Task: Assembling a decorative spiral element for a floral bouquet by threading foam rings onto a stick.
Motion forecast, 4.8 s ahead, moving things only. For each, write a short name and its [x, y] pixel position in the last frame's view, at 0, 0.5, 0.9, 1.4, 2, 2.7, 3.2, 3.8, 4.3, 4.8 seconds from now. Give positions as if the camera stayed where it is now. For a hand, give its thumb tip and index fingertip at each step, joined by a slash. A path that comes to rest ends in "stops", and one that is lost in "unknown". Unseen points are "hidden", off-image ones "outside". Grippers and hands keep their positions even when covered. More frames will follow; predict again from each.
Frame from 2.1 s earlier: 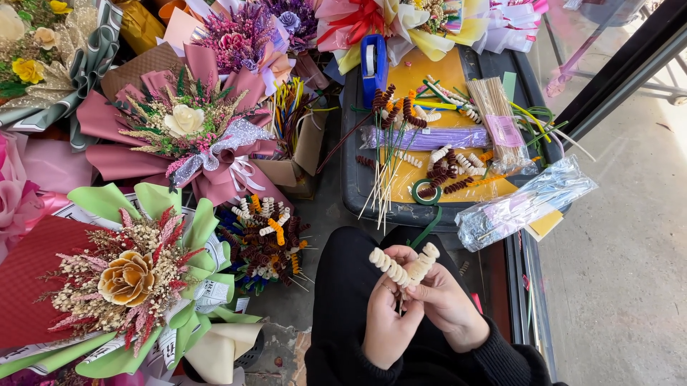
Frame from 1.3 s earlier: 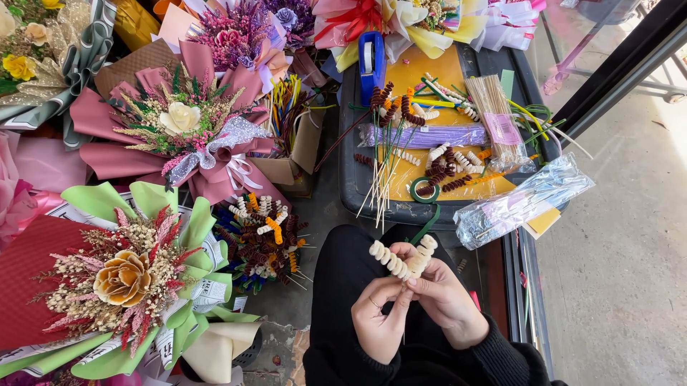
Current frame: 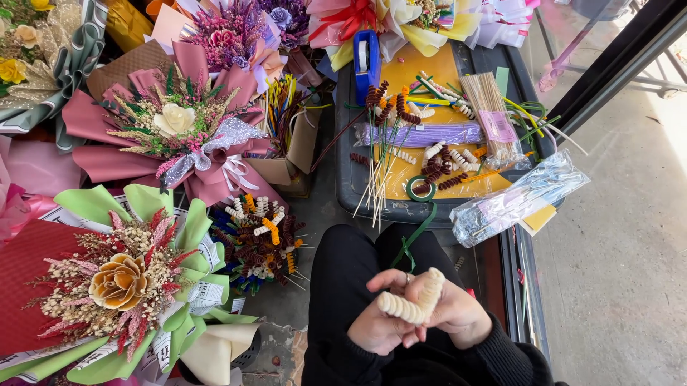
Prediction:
cream spiral pipe cleaner on a wooden stick: [419, 312] [420, 313] [417, 274] [414, 269] [415, 271] [399, 271] [382, 271] [374, 259] [360, 247] [368, 257]
left hand: [415, 321]/[423, 283] [413, 323]/[430, 296] [400, 292]/[401, 281] [414, 291]/[410, 284] [410, 292]/[410, 286] [399, 284]/[393, 265] [382, 285]/[380, 275] [398, 284]/[404, 281] [404, 286]/[395, 260] [411, 289]/[406, 291]
right hand: [421, 326]/[411, 327] [412, 328]/[396, 320] [418, 284]/[399, 257] [415, 277]/[405, 268] [417, 282]/[403, 275] [409, 286]/[390, 251] [406, 253]/[413, 245] [409, 257]/[416, 254] [411, 255]/[411, 257] [423, 255]/[424, 273]

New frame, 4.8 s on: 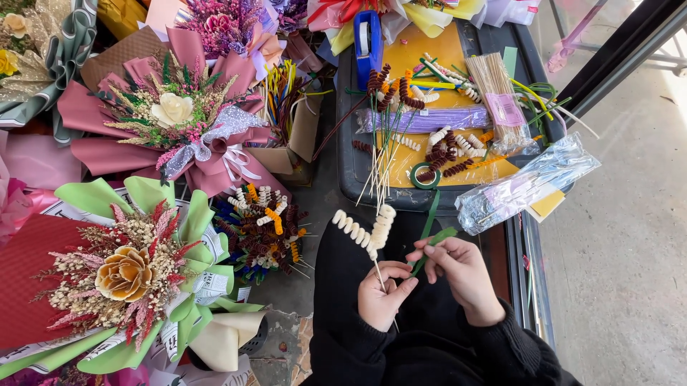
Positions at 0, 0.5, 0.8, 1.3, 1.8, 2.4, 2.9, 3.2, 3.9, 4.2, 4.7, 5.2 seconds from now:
cream spiral pipe cleaner on a wooden stick: [371, 248] [384, 255] [391, 252] [382, 244] [390, 243] [407, 240] [394, 227] [402, 237] [408, 245] [409, 248] [419, 253] [419, 256]
roll of green floral tape: [425, 175] [428, 173] [429, 175] [432, 175] [431, 175] [436, 176] [446, 173] [442, 173] [455, 171] [460, 169] [469, 167] [478, 167]
left hand: [415, 279]/[410, 281] [423, 285]/[416, 287] [417, 284]/[413, 283] [412, 279]/[409, 271] [419, 280]/[416, 276] [427, 286]/[426, 260] [390, 244]/[397, 234] [403, 246]/[407, 240] [400, 253]/[413, 255] [411, 256]/[410, 258] [416, 261]/[422, 264] [412, 265]/[417, 256]
right hand: [427, 245]/[429, 263] [450, 236]/[436, 238] [439, 258]/[410, 237] [430, 256]/[396, 262] [425, 249]/[419, 251] [447, 241]/[438, 241] [428, 258]/[421, 255] [430, 262]/[425, 257] [424, 258]/[424, 255] [424, 257]/[423, 255] [428, 261]/[429, 261] [428, 263]/[429, 268]

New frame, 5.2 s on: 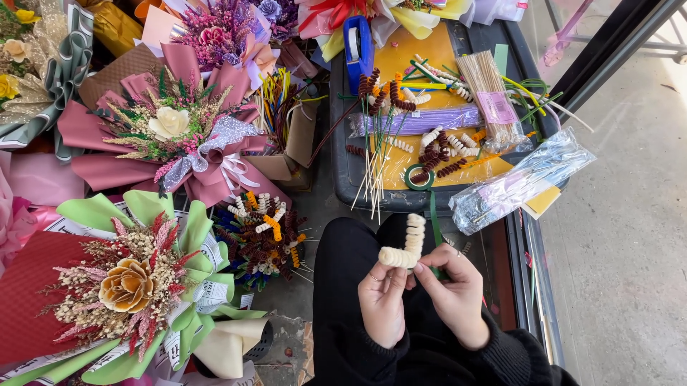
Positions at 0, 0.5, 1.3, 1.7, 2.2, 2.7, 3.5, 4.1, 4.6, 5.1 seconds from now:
cream spiral pipe cleaner on a wooden stick: [408, 258] [412, 277] [412, 264] [408, 278] [418, 265] [396, 272] [393, 293] [388, 270] [386, 275] [405, 297]
left hand: [402, 268]/[407, 258] [406, 287]/[406, 278] [410, 290]/[403, 268] [408, 280]/[414, 282] [404, 277]/[403, 256] [403, 292]/[394, 280] [389, 292]/[401, 288] [393, 279]/[379, 270] [385, 280]/[385, 275] [405, 300]/[414, 306]
right hand: [415, 265]/[417, 271] [417, 283]/[422, 279] [415, 270]/[421, 274] [411, 276]/[410, 277] [410, 271]/[414, 275] [388, 285]/[392, 271] [392, 286]/[391, 283] [387, 281]/[386, 283] [394, 280]/[400, 282] [406, 295]/[390, 307]

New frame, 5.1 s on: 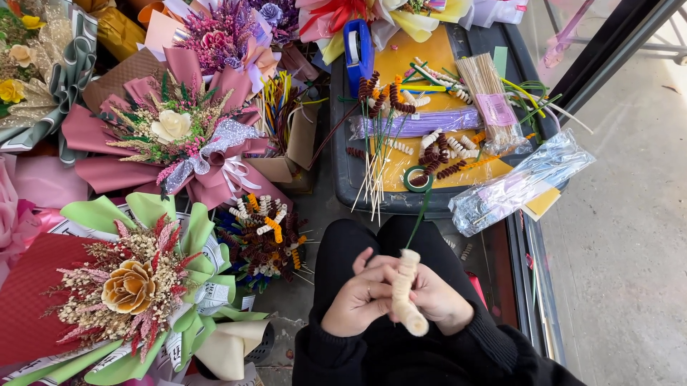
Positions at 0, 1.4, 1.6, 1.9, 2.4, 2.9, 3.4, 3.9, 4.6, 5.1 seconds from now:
cream spiral pipe cleaner on a wooden stick: [403, 297] [397, 300] [392, 283] [381, 272] [366, 275] [372, 288] [389, 291] [388, 278] [376, 275] [367, 275]
left hand: [403, 300]/[412, 306] [407, 301]/[405, 308] [402, 292]/[398, 254] [398, 276]/[386, 274] [370, 281]/[367, 284] [372, 294]/[387, 294] [400, 322]/[391, 308] [387, 289]/[389, 286] [382, 283]/[379, 280] [369, 278]/[369, 274]
right hand: [404, 295]/[389, 307] [380, 302]/[376, 287] [388, 281]/[395, 288] [388, 278]/[392, 281] [384, 293]/[391, 301] [386, 293]/[388, 296] [391, 301]/[374, 275] [387, 285]/[382, 280] [383, 281]/[378, 276] [377, 286]/[380, 286]

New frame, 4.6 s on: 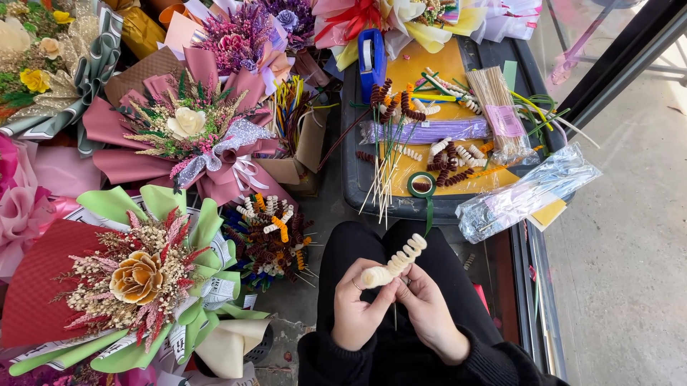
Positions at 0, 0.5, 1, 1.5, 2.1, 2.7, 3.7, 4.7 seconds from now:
cream spiral pipe cleaner on a wooden stick: [389, 273] [379, 273] [386, 264] [374, 265] [398, 286] [370, 266] [400, 275] [400, 296]
left hand: [396, 280]/[392, 277] [382, 275]/[383, 271] [392, 273]/[386, 264] [382, 272]/[380, 261] [390, 294]/[401, 298] [386, 272]/[393, 279] [412, 292]/[399, 245] [411, 301]/[414, 316]
right hand: [394, 280]/[389, 276] [387, 285]/[391, 286] [395, 275]/[395, 276] [396, 286]/[401, 293] [399, 302]/[378, 272] [394, 289]/[399, 296] [404, 292]/[387, 291] [406, 313]/[415, 321]

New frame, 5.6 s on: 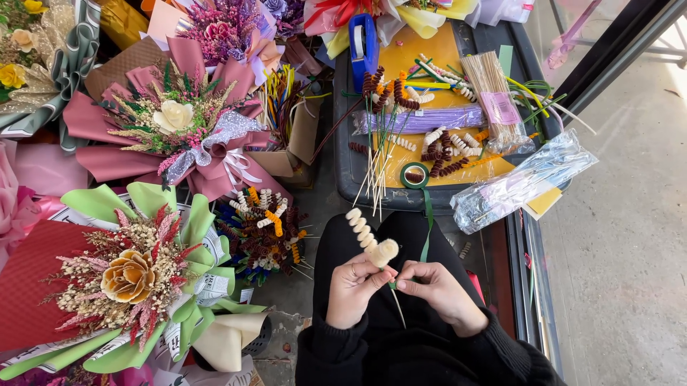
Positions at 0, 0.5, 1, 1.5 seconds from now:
cream spiral pipe cleaner on a wooden stick: [379, 256] [393, 252] [356, 237] [387, 278]
left hand: [393, 273]/[395, 273] [401, 282]/[392, 256] [374, 252]/[378, 258] [397, 293]/[400, 301]
right hand: [396, 284]/[395, 288] [396, 283]/[397, 289] [392, 277]/[395, 285] [383, 301]/[394, 302]

